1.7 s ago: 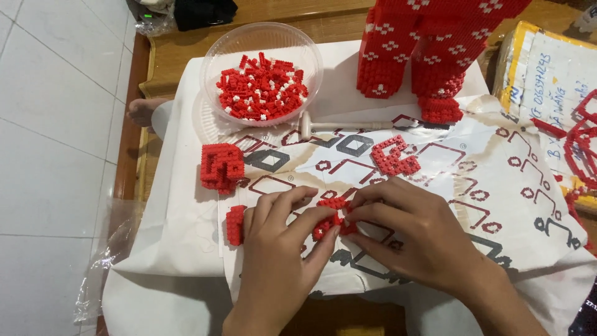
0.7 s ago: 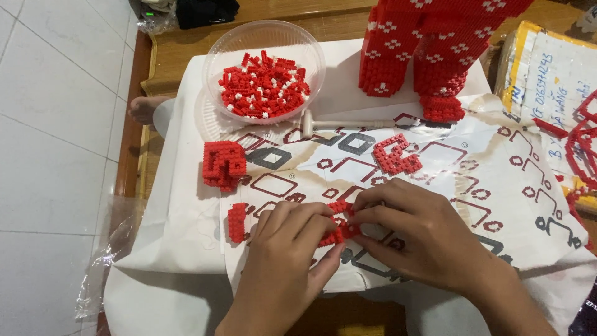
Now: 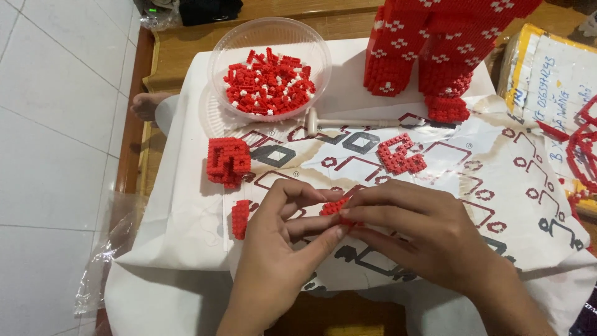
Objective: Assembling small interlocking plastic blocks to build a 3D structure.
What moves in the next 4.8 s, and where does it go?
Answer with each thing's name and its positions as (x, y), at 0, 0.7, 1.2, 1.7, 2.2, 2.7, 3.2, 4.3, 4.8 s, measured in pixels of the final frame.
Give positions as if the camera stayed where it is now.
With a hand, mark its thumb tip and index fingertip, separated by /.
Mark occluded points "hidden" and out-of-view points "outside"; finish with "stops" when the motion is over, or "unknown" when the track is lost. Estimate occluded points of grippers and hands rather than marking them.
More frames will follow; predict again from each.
red block panel with rectangular opening: (340, 211) (335, 225) (329, 226) (327, 226) (327, 227) (328, 228) (326, 227) (327, 229) (334, 227)
left hand: (340, 236)/(318, 203) (339, 250)/(327, 214) (336, 248)/(327, 215) (330, 252)/(326, 218) (333, 249)/(326, 217) (330, 254)/(327, 218) (332, 252)/(327, 219) (338, 247)/(328, 221) (348, 265)/(326, 241)
right hand: (357, 235)/(350, 217) (356, 238)/(349, 223) (350, 236)/(347, 227) (347, 235)/(338, 224) (348, 233)/(341, 224) (347, 236)/(338, 228) (351, 240)/(341, 229) (356, 240)/(346, 233) (352, 243)/(341, 226)

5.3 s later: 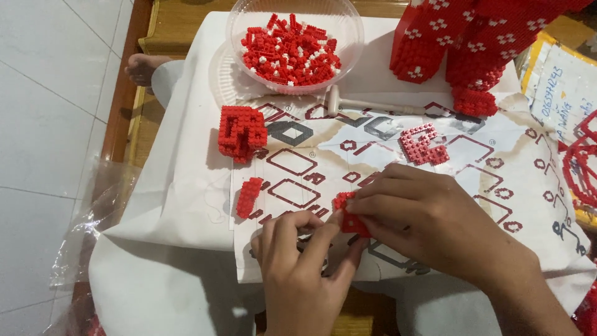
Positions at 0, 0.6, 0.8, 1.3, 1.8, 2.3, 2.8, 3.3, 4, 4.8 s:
red block panel with rectangular opening: (351, 214) (352, 214) (351, 215) (351, 215) (352, 215) (351, 215) (359, 216) (356, 201) stops
left hand: (358, 249)/(343, 223) (359, 248)/(344, 223) (360, 248)/(344, 222) (361, 248)/(344, 229) (361, 247)/(344, 229) (362, 248)/(345, 228) (364, 247)/(346, 221) (348, 237)/(356, 198) (345, 226)/(352, 200) (355, 219)/(354, 206)
right hand: (367, 227)/(352, 211) (371, 231)/(357, 217) (369, 232)/(354, 216) (369, 232)/(355, 215) (370, 232)/(358, 219) (369, 230)/(358, 221) (384, 233)/(354, 222) (385, 225)/(376, 213) stops

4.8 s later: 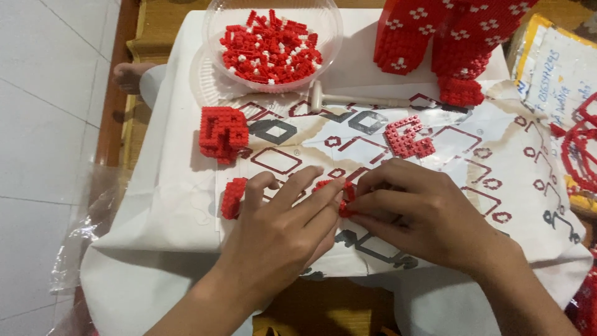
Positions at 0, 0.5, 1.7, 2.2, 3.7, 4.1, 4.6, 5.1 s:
small narrow red block piece: (233, 198) (233, 198) (233, 198) (233, 198) (233, 198) (231, 192) (267, 192) (293, 143)
small white plastic mallet: (354, 100) (354, 100) (460, 213) (481, 180) (365, 105) (352, 107) (356, 106) (353, 101)
left hand: (333, 216)/(331, 203) (330, 211)/(336, 182) (326, 220)/(321, 179) (326, 221)/(324, 181) (328, 216)/(333, 169) (232, 210)/(212, 185) (277, 205)/(263, 170) (308, 148)/(296, 130)
right hand: (360, 220)/(353, 211) (402, 191)/(390, 173) (468, 220)/(442, 215) (489, 229)/(473, 208) (397, 119)/(391, 107) (403, 101)/(395, 90) (409, 101)/(403, 96) (397, 117)/(395, 106)

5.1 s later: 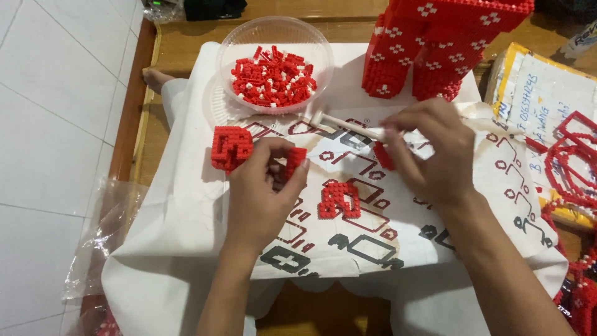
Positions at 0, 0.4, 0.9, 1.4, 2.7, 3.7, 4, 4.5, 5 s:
red block panel with rectangular opening: (339, 201) (348, 189) (362, 148) (391, 129) (375, 132) (390, 138) (389, 141) (390, 140) (385, 141)
small narrow red block piece: (294, 163) (288, 168) (280, 151) (267, 152) (273, 143) (279, 151) stops
left hand: (306, 168)/(296, 152) (310, 178)/(282, 152) (283, 163)/(277, 123) (273, 159)/(263, 134) (279, 160)/(270, 122) (290, 171)/(276, 128) (285, 166)/(277, 125) (284, 164)/(280, 129) (285, 162)/(283, 127)
right hand: (383, 140)/(381, 131) (345, 209)/(339, 171) (359, 166)/(360, 133) (391, 133)/(398, 90) (383, 145)/(383, 100) (376, 150)/(380, 124) (380, 152)/(384, 128) (378, 151)/(383, 114) (388, 145)/(381, 120)

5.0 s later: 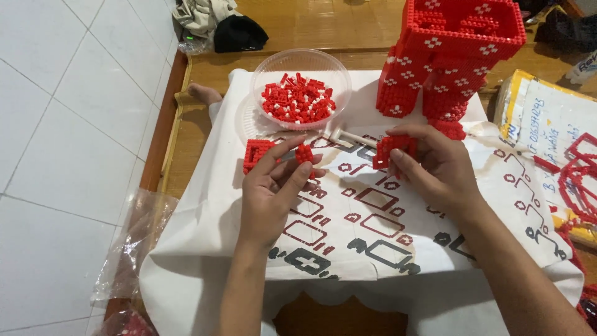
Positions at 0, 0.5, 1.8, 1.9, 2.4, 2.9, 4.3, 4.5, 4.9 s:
red block panel with rectangular opening: (394, 151) (388, 154) (401, 148) (403, 148) (410, 146) (420, 139) (414, 143) stops
small narrow red block piece: (304, 156) (304, 156) (303, 153) (303, 153) (301, 151) (301, 151) (305, 155) (306, 154) (338, 115)
left hand: (307, 168)/(304, 138) (307, 167)/(304, 138) (309, 170)/(300, 133) (309, 170)/(300, 133) (305, 166)/(297, 132) (306, 167)/(297, 132) (308, 170)/(300, 134) (311, 171)/(301, 133) (337, 138)/(334, 92)
right hand: (397, 155)/(390, 132) (396, 158)/(389, 134) (394, 157)/(395, 134) (393, 158)/(396, 130) (393, 160)/(398, 126) (402, 149)/(409, 118) (396, 157)/(399, 128) (395, 160)/(401, 130) (395, 159)/(403, 134)

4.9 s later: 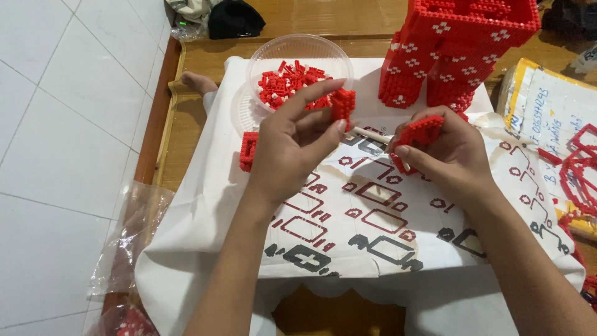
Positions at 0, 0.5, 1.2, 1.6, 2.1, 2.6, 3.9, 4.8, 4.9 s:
red block panel with rectangular opening: (418, 134) (397, 67) (382, 70) (382, 69) (386, 78) (394, 95) (319, 169) (313, 159) (313, 160)
small narrow red block piece: (342, 107) (356, 61) (361, 74) (360, 73) (362, 80) (369, 93) hidden hidden hidden
flat notched red block plate: (410, 168) (410, 168) (410, 168) (410, 168) (410, 168) (410, 168) (410, 166) (408, 186) (402, 179)
left hand: (341, 132)/(338, 82) (354, 90)/(353, 38) (353, 92)/(358, 47) (350, 91)/(354, 47) (359, 118)/(359, 55) (368, 123)/(364, 62) (311, 181)/(306, 154) (302, 169)/(303, 145) (302, 170)/(303, 145)
right hand: (401, 154)/(410, 127) (378, 96)/(383, 66) (369, 96)/(371, 56) (368, 93)/(365, 63) (370, 104)/(369, 63) (363, 117)/(366, 79) (399, 187)/(424, 152) (432, 209)/(418, 167) (427, 205)/(412, 157)

